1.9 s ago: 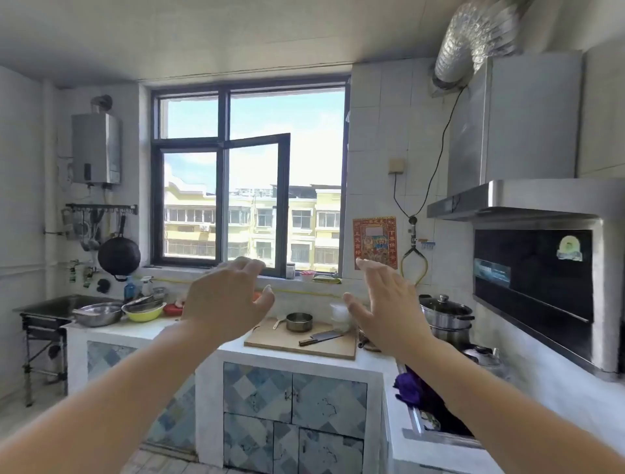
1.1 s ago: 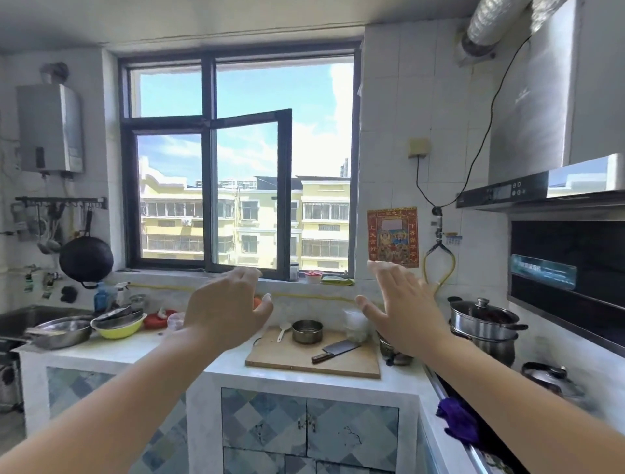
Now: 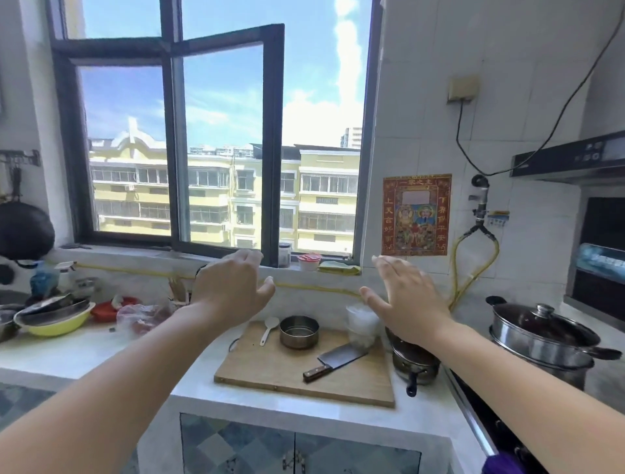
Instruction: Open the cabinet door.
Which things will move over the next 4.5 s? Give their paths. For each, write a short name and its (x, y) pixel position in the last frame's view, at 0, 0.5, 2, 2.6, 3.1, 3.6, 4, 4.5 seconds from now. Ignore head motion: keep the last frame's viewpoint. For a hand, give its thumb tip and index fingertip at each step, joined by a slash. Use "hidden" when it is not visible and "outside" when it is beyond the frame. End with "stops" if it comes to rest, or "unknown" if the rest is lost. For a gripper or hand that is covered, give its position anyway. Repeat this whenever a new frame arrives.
blue patterned cabinet door: (237, 448) (237, 448) (237, 448) (238, 453) (236, 455) (229, 465) outside outside
blue patterned cabinet door: (356, 457) (356, 457) (356, 457) outside outside outside outside outside
left hand: (271, 273)/(260, 252) (255, 258)/(250, 247) (277, 447)/(267, 441) (291, 456)/(287, 454) (284, 467)/(281, 467) outside outside outside
right hand: (362, 286)/(371, 254) (309, 267)/(322, 250) (305, 456)/(314, 453) (300, 462)/(302, 462) (302, 472)/outside outside outside outside

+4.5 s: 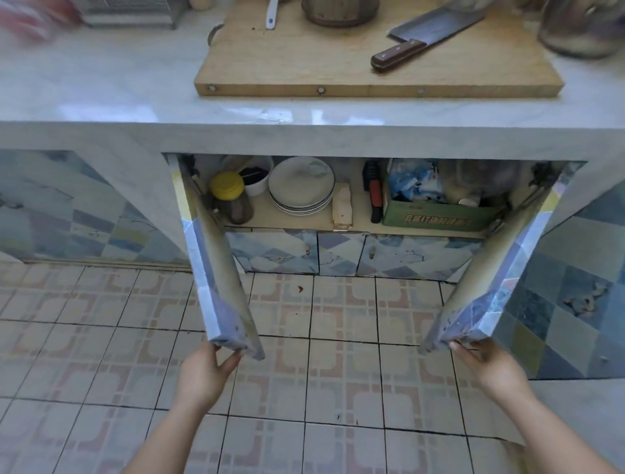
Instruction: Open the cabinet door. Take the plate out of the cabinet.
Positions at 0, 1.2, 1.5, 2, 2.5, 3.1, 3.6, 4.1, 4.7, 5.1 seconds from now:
blue patterned cabinet door: (215, 269) (200, 262) stops
blue patterned cabinet door: (498, 274) (509, 279) stops
white plate with leaf pattern: (302, 181) (302, 181) (302, 181) (302, 181) (302, 181) (301, 185) (301, 186) (301, 189) (305, 216) (337, 208)
left hand: (242, 348)/(228, 345) (297, 321)/(278, 301) (286, 250)/(267, 236) (290, 214)/(272, 210) (292, 208)/(273, 203) (289, 195)/(279, 189) (288, 199)/(280, 189) (287, 205)/(276, 189) (284, 238)/(275, 215) (294, 241)/(282, 194)
right hand: (450, 343)/(462, 344) (365, 313)/(374, 291) (349, 255)/(364, 238) (332, 218)/(346, 208) (322, 204)/(337, 193) (314, 190)/(324, 182) (320, 195)/(322, 184) (322, 202)/(326, 184) (330, 234)/(344, 209) (373, 253)/(395, 211)

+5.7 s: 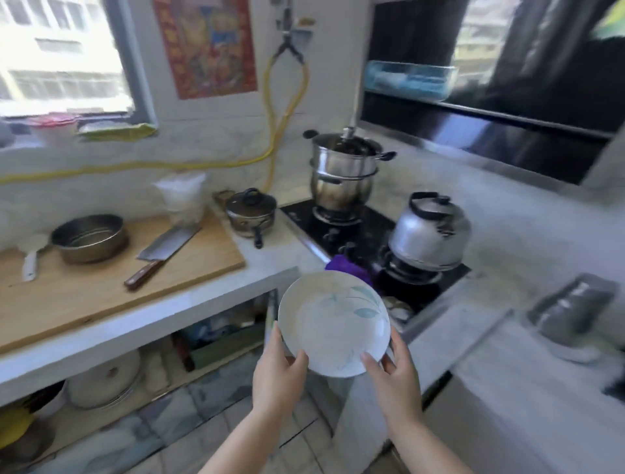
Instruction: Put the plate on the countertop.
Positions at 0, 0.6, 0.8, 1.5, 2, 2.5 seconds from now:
white plate with leaf pattern: (334, 324) outside outside outside outside outside
left hand: (304, 348)/(287, 308) outside/(611, 385) outside outside outside outside
right hand: (361, 355)/(382, 321) outside outside outside outside outside

